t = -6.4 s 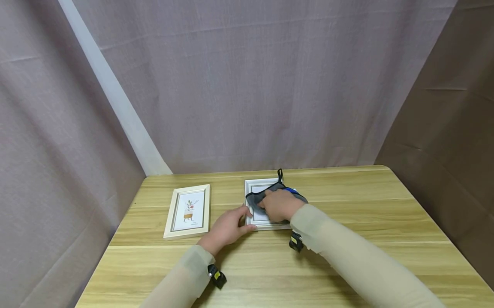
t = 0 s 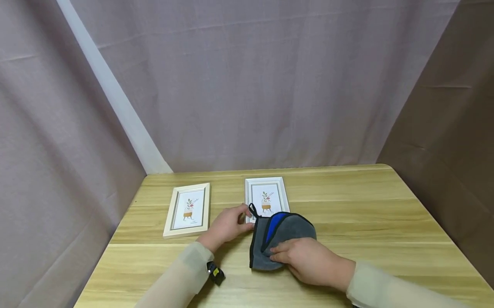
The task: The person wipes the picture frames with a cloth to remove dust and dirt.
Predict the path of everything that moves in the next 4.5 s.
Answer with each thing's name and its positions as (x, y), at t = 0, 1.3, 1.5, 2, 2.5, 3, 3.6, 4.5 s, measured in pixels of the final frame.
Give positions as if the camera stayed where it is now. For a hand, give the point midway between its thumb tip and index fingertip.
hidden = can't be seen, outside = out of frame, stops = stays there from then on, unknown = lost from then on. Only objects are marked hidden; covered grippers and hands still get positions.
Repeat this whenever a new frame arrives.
gray and blue cleaning cloth: (281, 240) (275, 275) stops
left hand: (261, 221) (262, 221) (262, 221) (263, 221) (262, 221) (262, 221) (262, 222) (270, 236)
right hand: (285, 259) outside (281, 305) (291, 211) (290, 198) stops

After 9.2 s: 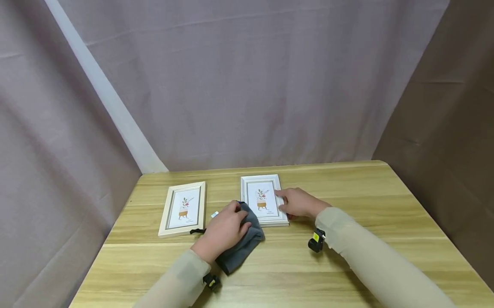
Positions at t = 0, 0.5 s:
left hand: (257, 218) (259, 208)

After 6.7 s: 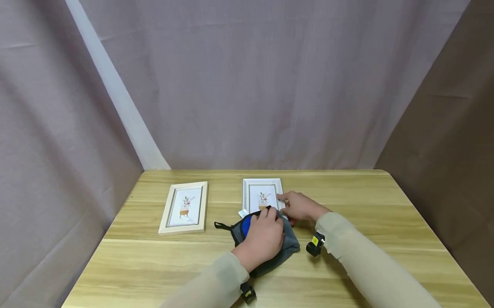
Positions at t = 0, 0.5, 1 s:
gray and blue cleaning cloth: (265, 240) (256, 243) (247, 244)
left hand: (290, 227) (275, 226) (263, 226)

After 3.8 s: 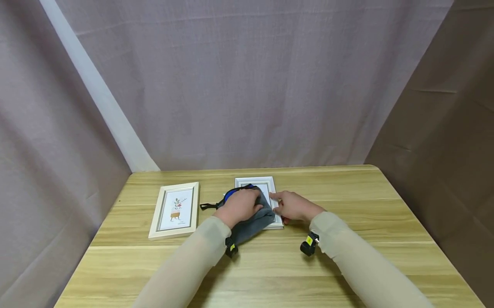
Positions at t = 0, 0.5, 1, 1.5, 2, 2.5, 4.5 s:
gray and blue cleaning cloth: (245, 213) (247, 217) (247, 227) (246, 238) (250, 248) (250, 254) (254, 282)
white picture frame: (257, 203) (257, 203) (257, 203) (257, 203) (262, 203) (276, 204) hidden
left hand: (269, 204) (270, 207) (266, 225) (267, 246) (269, 265) (271, 271) (276, 269)
right hand: (279, 200) (279, 200) (279, 200) (279, 200) (283, 201) (297, 201) unknown

